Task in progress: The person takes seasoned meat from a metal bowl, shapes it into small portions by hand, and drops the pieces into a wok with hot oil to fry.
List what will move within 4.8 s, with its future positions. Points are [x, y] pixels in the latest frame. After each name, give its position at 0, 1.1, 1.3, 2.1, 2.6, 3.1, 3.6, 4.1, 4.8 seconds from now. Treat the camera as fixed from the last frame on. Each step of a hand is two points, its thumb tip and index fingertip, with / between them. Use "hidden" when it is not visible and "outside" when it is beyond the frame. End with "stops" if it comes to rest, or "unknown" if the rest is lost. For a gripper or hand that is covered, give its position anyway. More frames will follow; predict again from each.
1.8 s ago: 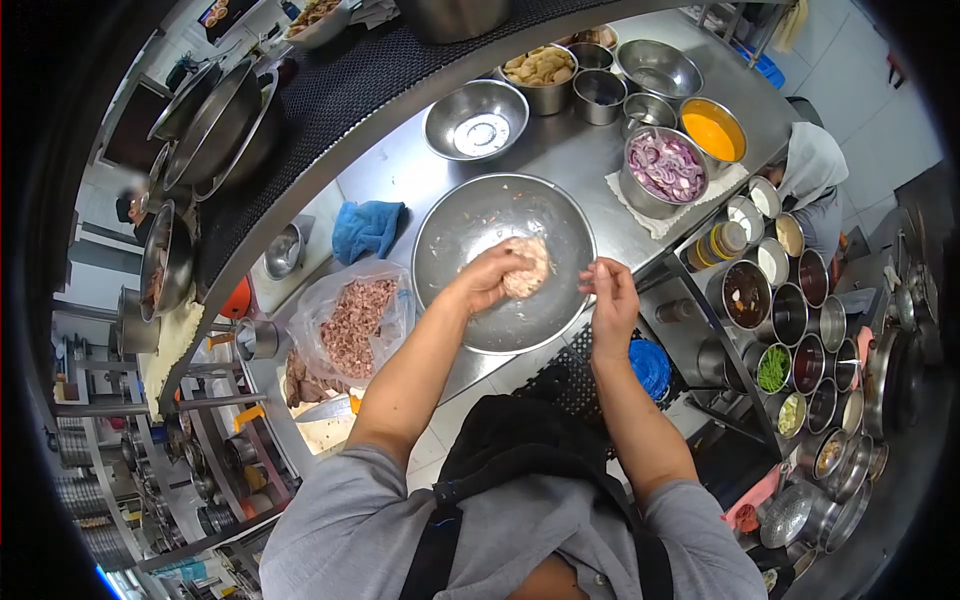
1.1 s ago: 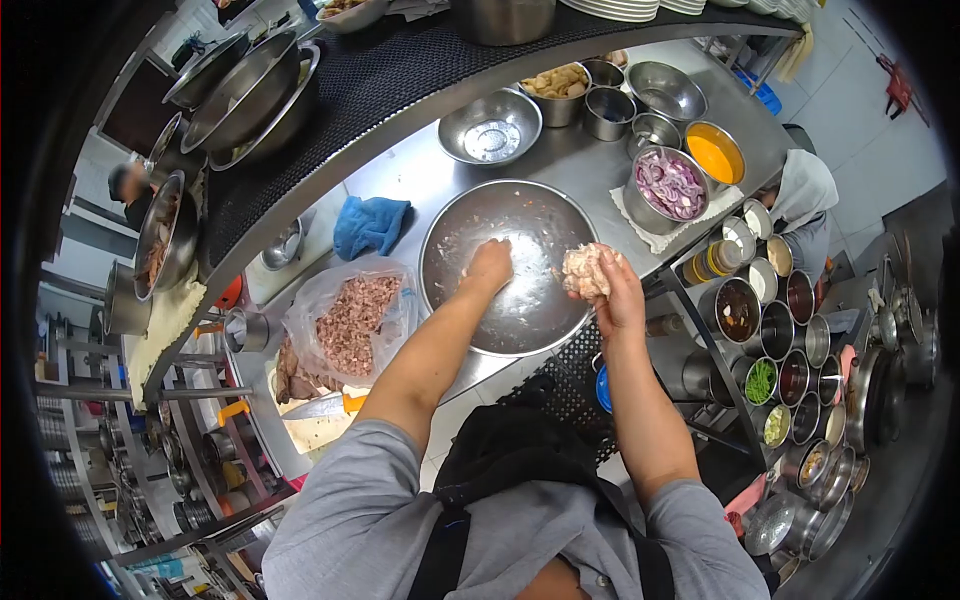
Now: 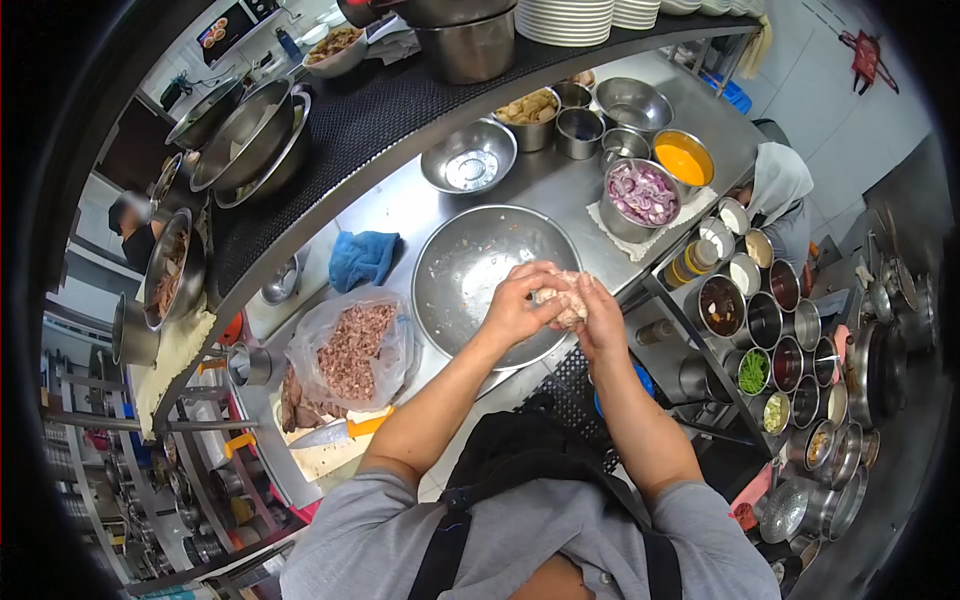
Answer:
clump of seasoned raw meat: [562, 300] [692, 363] [755, 442] outside [768, 590] [781, 570] [786, 592] [781, 595] [781, 585]
left hand: [562, 303]/[560, 284] [698, 354]/[698, 331] [760, 437]/[770, 416] [771, 599]/[773, 597] [774, 591]/[776, 589] [790, 569]/[787, 569] [788, 596]/[793, 593] [787, 596]/[791, 594] [785, 587]/[787, 586]
right hand: [580, 276]/[566, 275] [701, 393]/[715, 372] [762, 473]/[770, 458] outside outside outside outside outside outside

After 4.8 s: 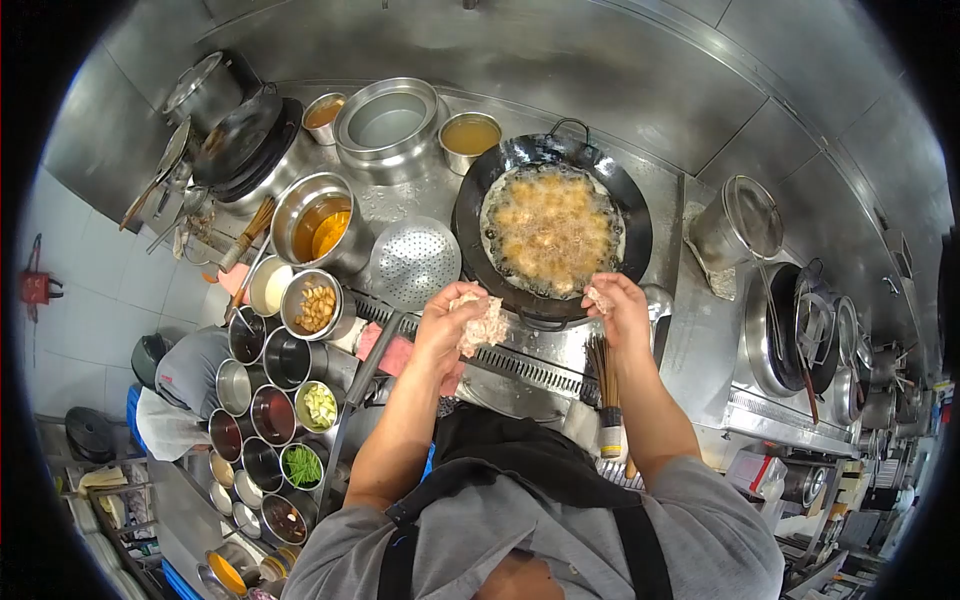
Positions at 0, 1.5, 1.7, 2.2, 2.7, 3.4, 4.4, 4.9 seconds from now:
clump of seasoned raw meat: [480, 322] [493, 310] [489, 310] [508, 304] [475, 299] [473, 323] [498, 318] [508, 326]
left hand: [482, 304]/[480, 295] [500, 313]/[501, 279] [498, 306]/[492, 282] [518, 319]/[514, 297] [484, 293]/[478, 277] [470, 322]/[479, 297] [499, 313]/[497, 293] [513, 321]/[514, 305]
right hand: [601, 281]/[596, 278] [510, 331]/[510, 296] [515, 327]/[516, 300] [524, 308]/[520, 293] [563, 294]/[554, 296] [642, 231]/[640, 222] [532, 316]/[527, 303] [529, 320]/[526, 311]

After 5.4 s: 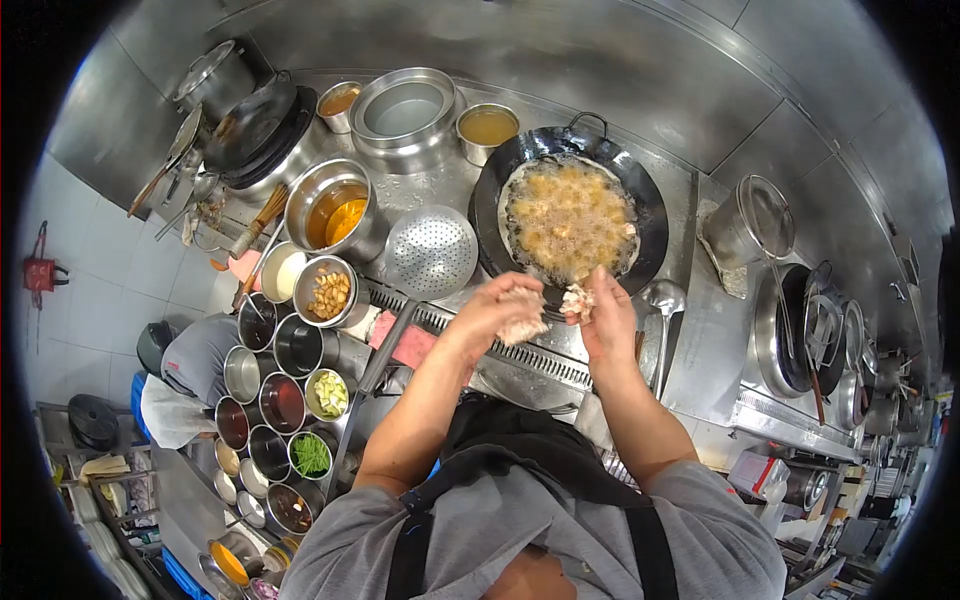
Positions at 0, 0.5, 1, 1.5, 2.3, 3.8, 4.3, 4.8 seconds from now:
clump of seasoned raw meat: [521, 315] [516, 330] [494, 323] [488, 308] [523, 304] [500, 292] [540, 284] [524, 303]
left hand: [537, 302]/[539, 289] [536, 312]/[532, 309] [505, 302]/[501, 299] [485, 290]/[486, 282] [535, 306]/[531, 283] [497, 286]/[498, 265] [522, 289]/[517, 247] [525, 299]/[528, 286]
right hand: [587, 277]/[583, 279] [563, 299]/[562, 297] [592, 256]/[595, 248] [568, 267]/[565, 251] [541, 314]/[541, 287] [631, 261]/[629, 252] [550, 311]/[558, 261] [537, 319]/[534, 283]

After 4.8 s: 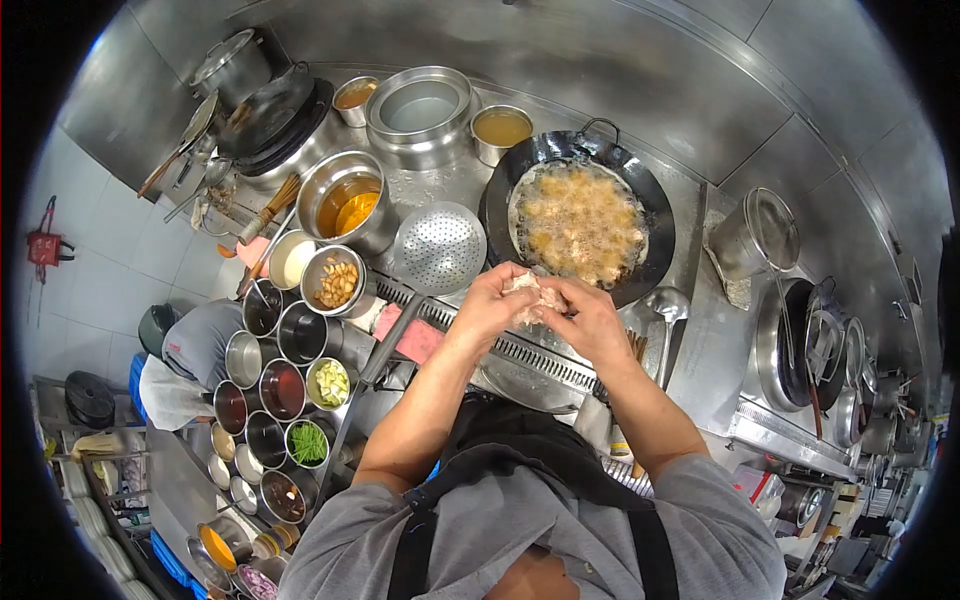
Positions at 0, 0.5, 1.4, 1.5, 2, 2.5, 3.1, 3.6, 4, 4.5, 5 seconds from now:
clump of seasoned raw meat: [533, 297] [505, 281] [455, 296] [468, 293] [528, 303] [505, 293] [489, 313] [505, 276] [557, 277] [539, 297] [515, 278]
left hand: [533, 294]/[536, 282] [501, 270]/[500, 256] [451, 293]/[447, 272] [455, 288]/[455, 266] [535, 305]/[537, 285] [512, 289]/[509, 273] [500, 303]/[498, 289] [499, 268]/[496, 250] [537, 282]/[529, 242] [541, 303]/[540, 282] [515, 270]/[517, 261]
right hand: [544, 314]/[543, 278] [590, 282]/[588, 284] [554, 203]/[553, 186] [542, 237]/[536, 227] [545, 290]/[537, 290] [572, 292]/[569, 288] [597, 244]/[605, 243] [589, 237]/[589, 225] [551, 296]/[557, 255] [544, 311]/[543, 285] [576, 292]/[575, 284]

